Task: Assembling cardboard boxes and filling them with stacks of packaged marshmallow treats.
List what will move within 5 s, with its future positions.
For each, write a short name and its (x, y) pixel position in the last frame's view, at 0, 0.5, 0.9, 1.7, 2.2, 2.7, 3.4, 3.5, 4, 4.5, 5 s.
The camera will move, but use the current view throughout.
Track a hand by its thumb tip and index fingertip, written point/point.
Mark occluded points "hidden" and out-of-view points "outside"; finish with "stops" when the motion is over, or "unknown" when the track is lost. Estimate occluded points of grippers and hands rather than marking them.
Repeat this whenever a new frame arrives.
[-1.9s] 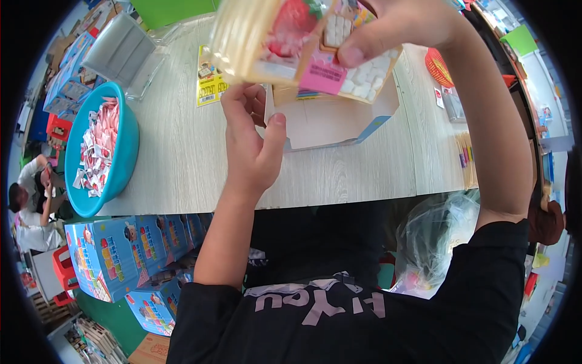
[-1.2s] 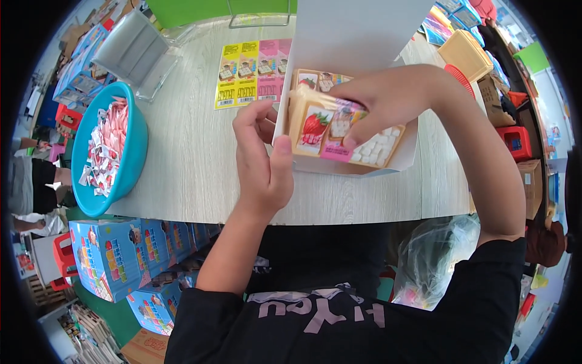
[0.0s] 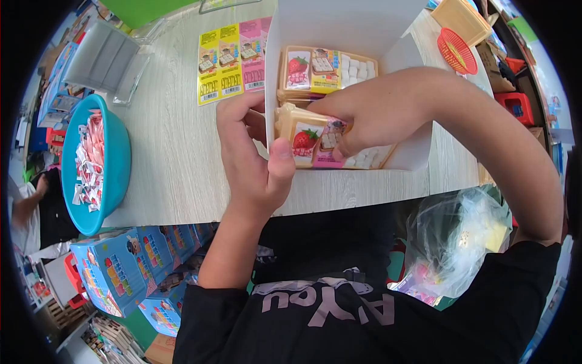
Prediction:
stack of marshmallow packs, pink top label: (333, 139) (336, 141) (340, 147) (340, 150) (342, 151) (342, 152) (333, 151) (328, 157) (328, 153) (330, 161) (331, 148)
blue cardboard display box: (341, 109) (341, 114) (346, 116) (354, 121) (350, 121) (351, 122) (346, 132) (342, 139) (344, 135) (344, 135) (324, 110)
left hand: (290, 139)/(259, 94) (283, 137)/(259, 94) (286, 139)/(263, 99) (339, 196)/(334, 185) (332, 178)/(337, 151) (332, 170)/(331, 135) (336, 206)/(341, 191) (334, 211)/(339, 200) (341, 218)/(345, 198) (342, 209)/(345, 189) (323, 191)/(319, 167)
right hand: (346, 152)/(327, 123) (341, 150)/(319, 107) (346, 164)/(348, 137) (342, 136)/(351, 124) (366, 133)/(351, 108) (376, 148)/(377, 138) (369, 172)/(349, 137) (371, 184)/(350, 151) (357, 190)/(346, 139) (376, 155)/(344, 106) (438, 152)/(434, 113)

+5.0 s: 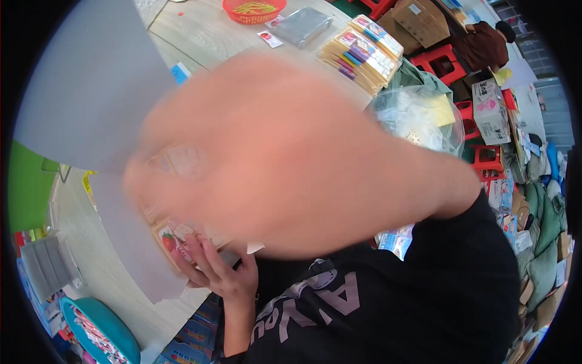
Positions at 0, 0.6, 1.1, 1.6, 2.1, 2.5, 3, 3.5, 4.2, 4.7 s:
stack of marshmallow packs, pink top label: (186, 237) (203, 240) stops
stack of marshmallow packs, purple top label: (356, 62) (356, 62) (345, 61) (359, 74) (388, 109) (360, 275) (335, 316) (316, 324) (137, 179) (171, 166)
blue cardboard display box: (164, 209) (189, 199) (189, 199) (189, 199) (189, 199) (189, 199) (189, 199) (189, 199) (193, 192) (194, 189)
left hand: (232, 245)/(206, 240) (360, 157)/(358, 133) (330, 41)/(299, 38) (343, 59)/(321, 51) (373, 113)/(339, 80) (354, 319)/(308, 247) (319, 339)/(308, 306) (309, 347)/(267, 303) (135, 246)/(114, 225) (136, 246)/(129, 222)
right hand: (239, 178)/(196, 159) (387, 75)/(373, 83) (383, 78)/(366, 84) (393, 83)/(367, 88) (408, 110)/(400, 95) (386, 268)/(355, 212) (369, 302)/(330, 265) (345, 325)/(305, 296) (149, 209)/(126, 146) (172, 176)/(157, 137)

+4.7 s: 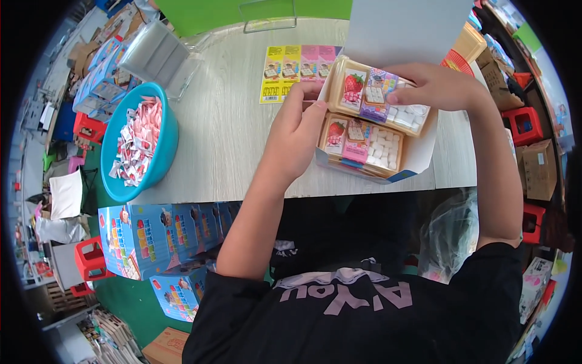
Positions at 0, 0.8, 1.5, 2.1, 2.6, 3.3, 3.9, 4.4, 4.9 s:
stack of marshmallow packs, purple top label: (378, 97) (369, 93) (353, 94) (379, 86) stops
stack of marshmallow packs, blue top label: (502, 152) (502, 152) (502, 152) (502, 152) (500, 151) (489, 164) (483, 174) (487, 176) (497, 186)
blue cardboard display box: (373, 123) (373, 122) (349, 114) (357, 109) (346, 116) (338, 118) (336, 113) (373, 116) (373, 116)
left hand: (323, 102)/(326, 90) (328, 106)/(329, 91) (300, 101)/(304, 88) (295, 97)/(301, 88) (263, 126)/(267, 113) (269, 140)/(267, 125) (260, 157)/(263, 143) (445, 226)/(454, 206) (488, 192)/(486, 155)
right hand: (387, 101)/(379, 77) (371, 116)/(359, 76) (350, 96)/(346, 63) (502, 136)/(524, 124) (488, 159)/(505, 136) (481, 179)/(498, 147) (468, 189)/(498, 159) (469, 186)/(498, 167) (465, 192)/(499, 177)

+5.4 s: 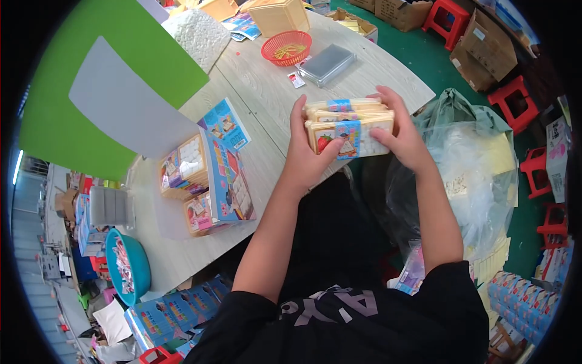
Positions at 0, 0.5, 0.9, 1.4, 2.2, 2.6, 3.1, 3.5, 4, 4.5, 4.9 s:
stack of marshmallow packs, blue top label: (349, 128) (337, 126) (333, 129) (315, 115) (174, 215) (186, 217) (183, 213) (186, 213) (185, 215) (188, 212) (195, 211)
blue cardboard display box: (207, 184) (207, 184) (207, 184) (207, 184) (200, 181) (199, 183) (190, 186) stops
left hand: (342, 144)/(305, 99) (334, 150)/(294, 106) (343, 147)/(308, 114) (339, 190)/(289, 154) (167, 220)/(172, 209) (169, 222)/(176, 212) (203, 231)/(160, 221) (197, 230)/(164, 207) (204, 231)/(166, 202) (198, 233)/(164, 200) (197, 235)/(168, 197)
right hand: (375, 130)/(378, 90) (362, 142)/(349, 112) (368, 139)/(354, 100) (362, 118)/(347, 73) (207, 221)/(189, 175) (211, 225)/(195, 184) (197, 220)/(203, 181) (201, 219)/(188, 188) (201, 214)/(171, 194) (222, 217)/(171, 193) (227, 215)/(180, 189)

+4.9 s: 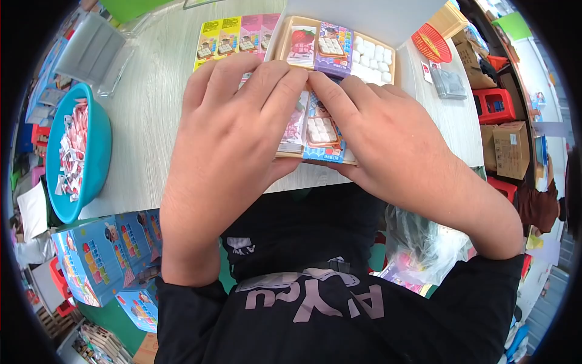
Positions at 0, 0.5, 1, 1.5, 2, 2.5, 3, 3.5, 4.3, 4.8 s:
blue cardboard display box: (332, 86) (332, 86) (332, 86) (332, 86) (330, 88) (330, 91) (328, 92) (335, 93) (326, 96) (325, 90)
left hand: (278, 154)/(307, 75) (282, 155)/(319, 68) (299, 142)/(296, 92) (287, 113)/(274, 62) (279, 57)/(286, 17) (291, 69)/(292, 19) (297, 75)/(294, 24) (305, 83)/(339, 47) (319, 97)/(345, 59) (289, 68)/(320, 29)
right hand: (348, 154)/(321, 78) (352, 160)/(338, 82) (349, 158)/(337, 95) (357, 119)/(354, 52) (305, 95)/(304, 37) (302, 96)/(301, 37) (309, 90)/(311, 26) (419, 109)/(419, 69) (376, 107)/(376, 67) (380, 86)/(406, 47)

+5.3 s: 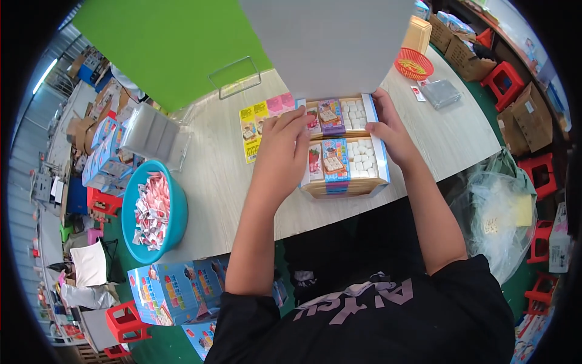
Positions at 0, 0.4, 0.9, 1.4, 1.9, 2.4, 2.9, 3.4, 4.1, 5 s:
blue cardboard display box: (339, 139) (341, 147) (343, 157) (345, 167) (343, 151) (342, 145) (339, 143) (345, 142) stops
left hand: (307, 136)/(310, 117) (305, 122)/(307, 107) (302, 119)/(299, 108) (307, 175)/(317, 142) (322, 208)/(330, 170) (321, 200)/(327, 159) (334, 198)/(322, 153) (341, 202)/(296, 130) (337, 184)/(307, 154) (328, 176)/(307, 161)
right hand: (369, 127)/(364, 88) (389, 100)/(372, 95) (381, 103)/(370, 95) (378, 104)/(367, 100) (393, 183)/(394, 137) (372, 197)/(372, 164) (370, 195)/(374, 156) (375, 189)/(381, 139) (375, 174)/(395, 113) (388, 176)/(395, 159)

